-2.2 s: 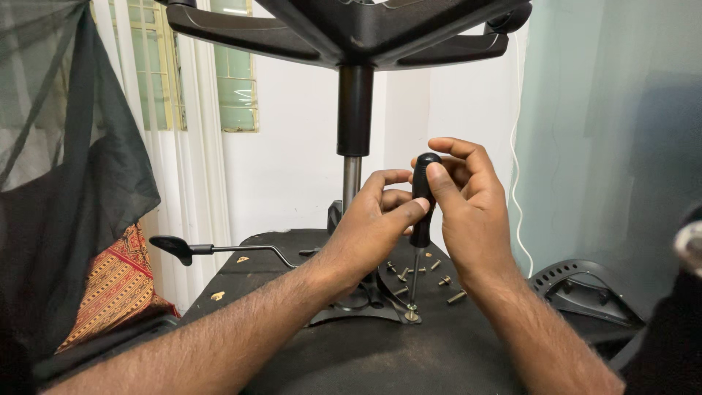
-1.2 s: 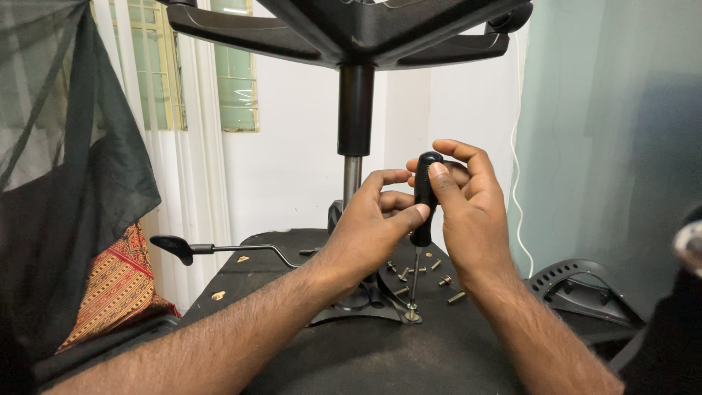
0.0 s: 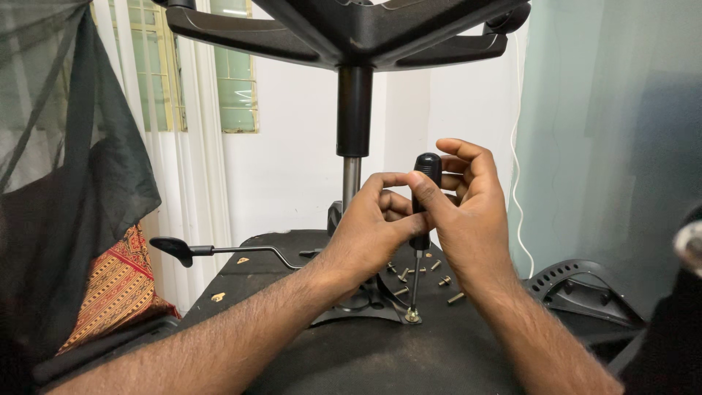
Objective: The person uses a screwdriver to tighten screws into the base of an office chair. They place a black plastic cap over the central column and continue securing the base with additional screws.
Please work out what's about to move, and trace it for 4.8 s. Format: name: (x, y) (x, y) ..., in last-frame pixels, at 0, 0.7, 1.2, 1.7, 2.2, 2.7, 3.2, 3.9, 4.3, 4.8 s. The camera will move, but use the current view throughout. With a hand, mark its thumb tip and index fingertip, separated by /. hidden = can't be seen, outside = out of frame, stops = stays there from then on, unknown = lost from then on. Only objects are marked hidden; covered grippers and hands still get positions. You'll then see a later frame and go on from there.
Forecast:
black-handled screwdriver: (421, 221) (421, 220) (417, 220) (417, 220) (420, 220) (419, 221) (425, 223) (427, 223) (429, 222) (457, 214)
left hand: (430, 211)/(405, 183) (421, 211)/(403, 180) (424, 211)/(406, 187) (425, 212)/(405, 184) (425, 215)/(408, 183) (425, 226)/(408, 191) (421, 311)/(416, 282) (424, 318)/(421, 288) (424, 316)/(422, 286) (419, 309)/(419, 282)
right hand: (419, 178)/(441, 148) (431, 172)/(432, 150) (430, 175)/(434, 149) (417, 180)/(436, 152) (434, 178)/(430, 150) (407, 184)/(421, 155) (425, 171)/(425, 149) (440, 174)/(433, 150) (443, 171)/(437, 149) (474, 160)/(475, 136)

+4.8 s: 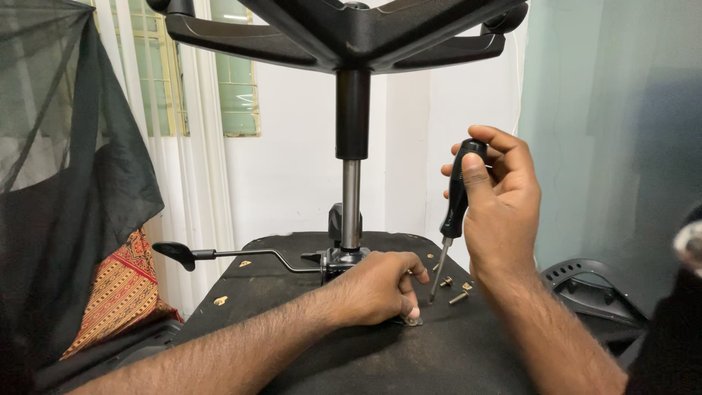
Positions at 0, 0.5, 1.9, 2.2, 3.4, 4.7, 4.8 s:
black-handled screwdriver: (455, 214) (463, 219) (457, 253) (448, 277) (437, 267) (437, 265) (435, 273)
brass screw with washer: (410, 318) (409, 326) (413, 339) (409, 336) (388, 276) hidden hidden
left hand: (419, 309)/(419, 282) (422, 313)/(421, 306) (402, 335)/(407, 338) (392, 336)/(401, 336) (380, 271)/(387, 272) (374, 246)/(373, 244) (360, 237)/(360, 235)
right hand: (471, 160)/(472, 136) (477, 162)/(477, 140) (402, 241)/(410, 242) (404, 295)/(412, 291) (398, 284)/(405, 284) (405, 283)/(414, 276) (407, 293)/(413, 284)

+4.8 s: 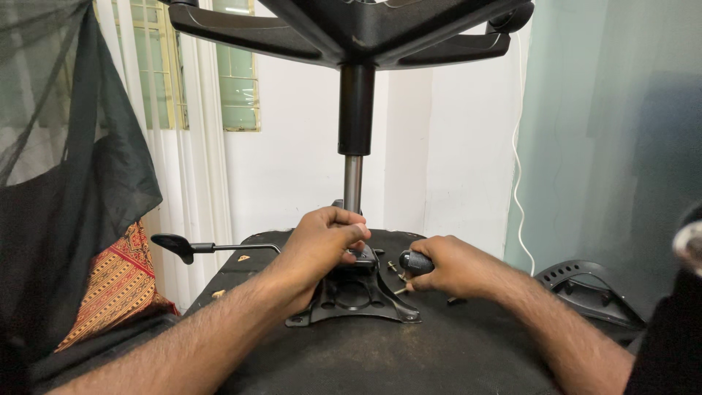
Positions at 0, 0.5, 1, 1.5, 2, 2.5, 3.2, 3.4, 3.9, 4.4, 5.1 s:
black-handled screwdriver: (437, 271) (434, 219) (387, 201) (363, 195) (380, 207) (356, 231) (349, 245) (349, 245) (338, 253) (365, 205) (353, 206)
office chair base with column and tilt mechanism: (354, 147) (354, 147) (348, 150) (324, 140) (303, 147) (302, 146) (307, 146) (307, 146) (287, 146) (275, 146) (283, 145)
left hand: (362, 233)/(363, 232) (345, 210)/(330, 202) (364, 201)/(361, 200) (340, 192)/(341, 193) (326, 199)/(320, 200) (318, 213)/(308, 208) (318, 195)/(312, 202) (321, 194)/(312, 200) (302, 187)/(296, 188) (287, 191)/(284, 202) (288, 181)/(289, 197)
right hand: (408, 290)/(414, 282) (382, 202)/(387, 193) (346, 172)/(355, 178) (320, 158)/(328, 168) (339, 187)/(345, 181) (341, 245)/(339, 235) (337, 269)/(345, 257) (339, 270)/(348, 256) (330, 272)/(337, 262) (332, 208)/(339, 194) (323, 221)/(332, 208)

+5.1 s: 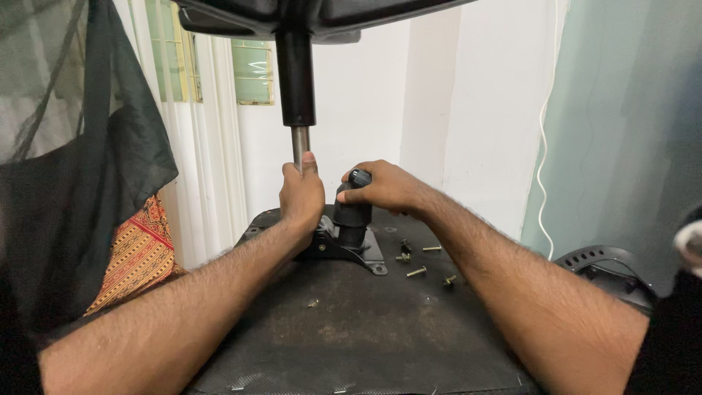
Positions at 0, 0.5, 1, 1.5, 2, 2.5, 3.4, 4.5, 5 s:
black-handled screwdriver: (371, 184) (379, 185) (402, 204) (372, 196) (372, 187) (414, 237) (412, 256) (418, 263) (419, 264)
office chair base with column and tilt mechanism: (299, 118) (317, 120) (317, 115) (331, 120) (339, 117) (343, 116) (355, 121) (362, 123) (363, 122)
left hand: (305, 158)/(305, 175) (317, 155)/(333, 175) (336, 165)/(308, 174) (342, 166)/(325, 181) (347, 163)/(354, 184) (355, 202)/(327, 212) (377, 244)/(348, 224) (381, 251)/(354, 239) (379, 251)/(353, 241)
right hand: (340, 198)/(349, 186) (349, 198)/(367, 199) (349, 210)/(347, 190) (341, 226)/(358, 205) (339, 206)/(358, 204) (395, 257)/(402, 259) (411, 282)/(419, 282) (420, 292)/(424, 290) (417, 294)/(423, 291)

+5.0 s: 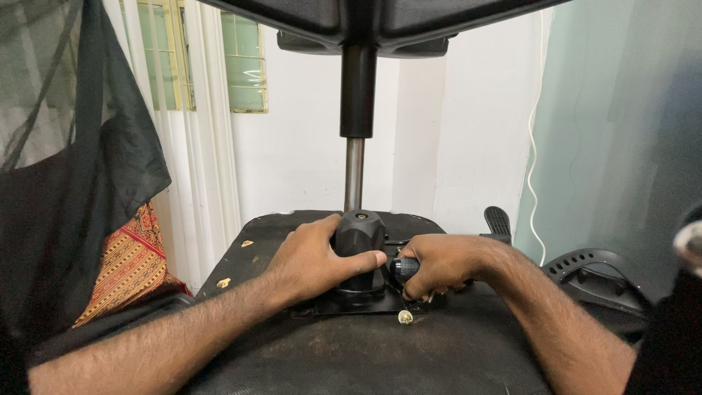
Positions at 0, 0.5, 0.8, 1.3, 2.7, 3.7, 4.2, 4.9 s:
black-handled screwdriver: (415, 269) (417, 266) (416, 258) (417, 265) (418, 265) (416, 265) (421, 259) (422, 291)
left hand: (375, 258)/(349, 248) (371, 250)/(348, 236) (338, 225)/(326, 245) (326, 225)/(319, 252) (322, 222)/(323, 254) (322, 223)/(323, 255) (327, 228)/(323, 254) (325, 230)/(325, 250)
right hand: (414, 299)/(419, 296) (413, 296)/(418, 291) (407, 284)/(410, 284) (404, 294)/(413, 289) (407, 291)/(413, 287) (410, 293)/(412, 288) (400, 282)/(410, 277) (407, 329)/(408, 321)

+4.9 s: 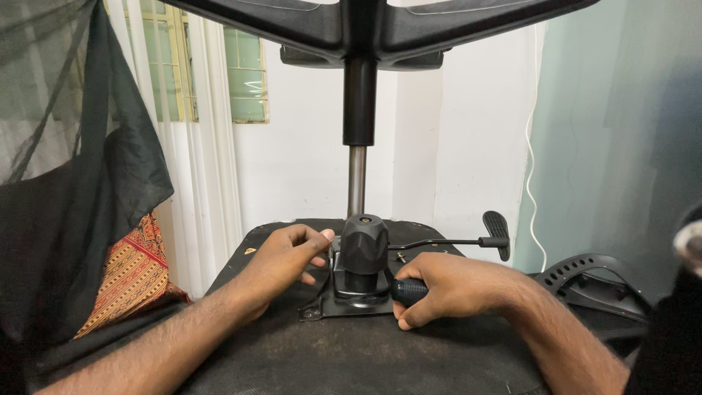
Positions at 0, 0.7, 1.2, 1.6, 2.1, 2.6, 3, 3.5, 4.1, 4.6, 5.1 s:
black-handled screwdriver: (422, 293) (436, 275) (419, 286) (416, 263) (415, 262) (432, 228) (438, 225) (427, 195) (430, 205) (426, 206) (422, 208)
left hand: (326, 233)/(327, 253) (336, 236)/(334, 253) (339, 239)/(335, 243) (354, 279)/(360, 271) (364, 285)/(360, 285) (352, 283)/(359, 283) (359, 297)/(359, 296) (357, 295)/(358, 297) (360, 280)/(358, 288) (356, 280)/(358, 287) (353, 282)/(356, 290)
right hand: (407, 331)/(408, 323) (403, 305)/(409, 299) (389, 321)/(383, 314) (369, 279)/(373, 274) (364, 273)/(376, 273) (414, 191)/(400, 177) (442, 141)/(430, 137) (452, 167)/(480, 111) (456, 176)/(482, 119) (452, 179)/(476, 123) (444, 184)/(468, 123)

